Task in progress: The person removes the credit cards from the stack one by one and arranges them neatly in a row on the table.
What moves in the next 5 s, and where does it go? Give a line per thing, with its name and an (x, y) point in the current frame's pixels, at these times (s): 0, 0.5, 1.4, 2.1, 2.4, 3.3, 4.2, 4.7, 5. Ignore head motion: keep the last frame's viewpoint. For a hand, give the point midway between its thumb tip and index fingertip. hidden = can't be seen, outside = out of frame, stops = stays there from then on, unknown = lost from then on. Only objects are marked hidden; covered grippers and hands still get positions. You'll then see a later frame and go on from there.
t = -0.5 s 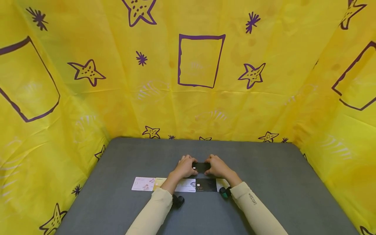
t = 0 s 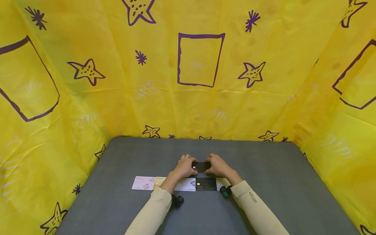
black credit card with chip: (201, 166) (202, 167) (207, 167) (214, 169) (218, 170) (227, 175) (239, 180) (245, 182) (247, 183)
left hand: (196, 169) (196, 169) (202, 170) (209, 172) (212, 173) (221, 178) (232, 184) (238, 185) (241, 186)
right hand: (203, 170) (203, 170) (210, 170) (217, 172) (220, 173) (230, 179) (243, 183) (248, 185) (250, 186)

